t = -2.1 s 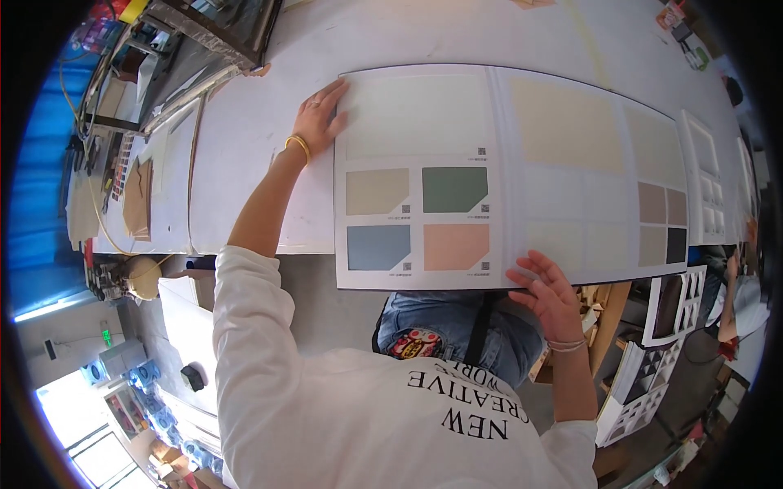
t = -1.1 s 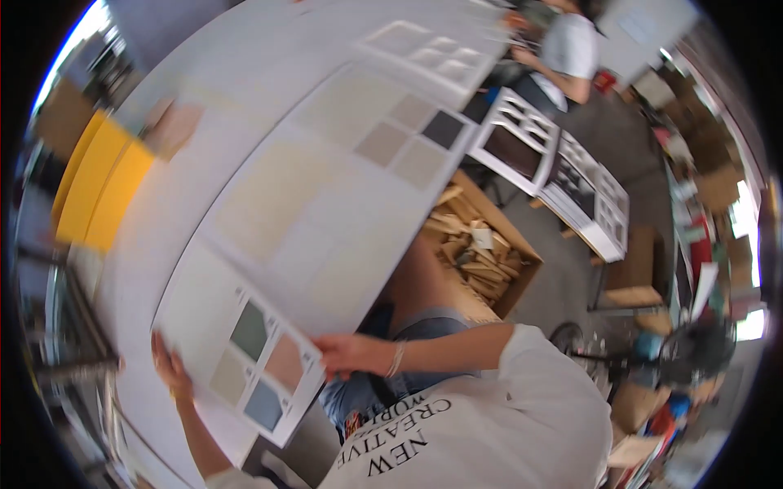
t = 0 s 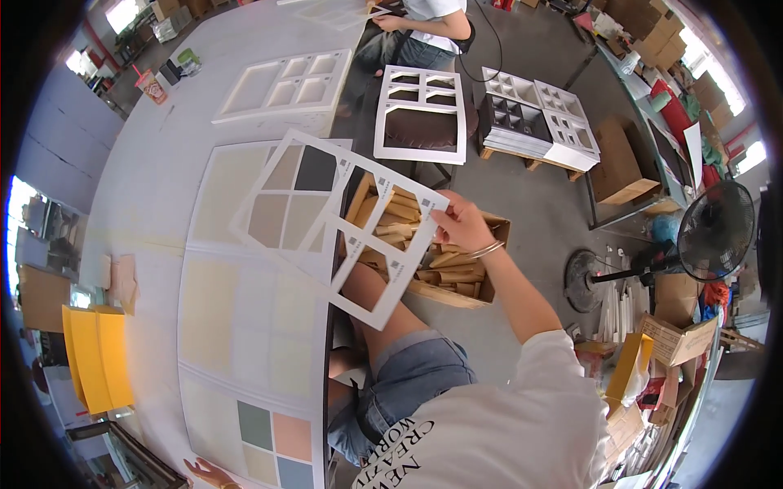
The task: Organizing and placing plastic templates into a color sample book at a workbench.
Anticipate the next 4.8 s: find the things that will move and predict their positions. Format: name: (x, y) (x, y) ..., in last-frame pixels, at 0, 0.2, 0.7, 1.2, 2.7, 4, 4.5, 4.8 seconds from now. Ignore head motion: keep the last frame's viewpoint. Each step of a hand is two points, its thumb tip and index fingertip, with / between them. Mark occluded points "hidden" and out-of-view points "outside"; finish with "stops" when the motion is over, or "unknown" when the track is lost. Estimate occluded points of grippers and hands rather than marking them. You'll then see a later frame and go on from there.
white cut-out template sheet: (339, 224) (347, 236) (361, 282) (318, 237) (422, 116) stops
open color sample book: (254, 324) (254, 324) (254, 324) (254, 324) (254, 324) (256, 325) (269, 272) (269, 265)
left hand: (199, 454)/(183, 456) (176, 410)/(155, 408) (315, 248)/(311, 244) (239, 211)/(250, 214) outside outside (327, 483)/(340, 479) (328, 479)/(327, 480)
right hand: (433, 214)/(428, 201) (439, 211)/(425, 196) (441, 210)/(425, 181) (405, 250)/(391, 241) (466, 123)/(464, 127) (374, 237)/(372, 254) (350, 220)/(349, 226) (345, 209)/(340, 214)

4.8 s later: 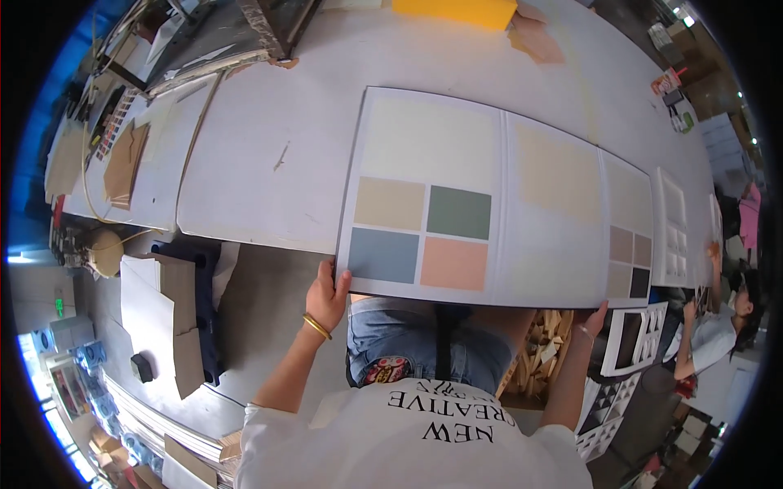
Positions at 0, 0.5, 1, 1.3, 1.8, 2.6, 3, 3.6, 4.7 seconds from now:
open color sample book: (557, 214) (540, 226) (538, 214) (533, 205) stops
left hand: (349, 275)/(337, 268) (342, 292)/(314, 269) (297, 260)/(296, 239) (337, 173)/(327, 145) (362, 160)/(347, 130) unknown
right hand: (606, 298)/(596, 288) (592, 295)/(585, 289) (574, 303)/(566, 293) (513, 292)/(527, 289) (503, 279)/(518, 282) (505, 272)/(519, 285) (507, 276)/(521, 288) (506, 282)/(516, 284) (503, 289)/(514, 282)

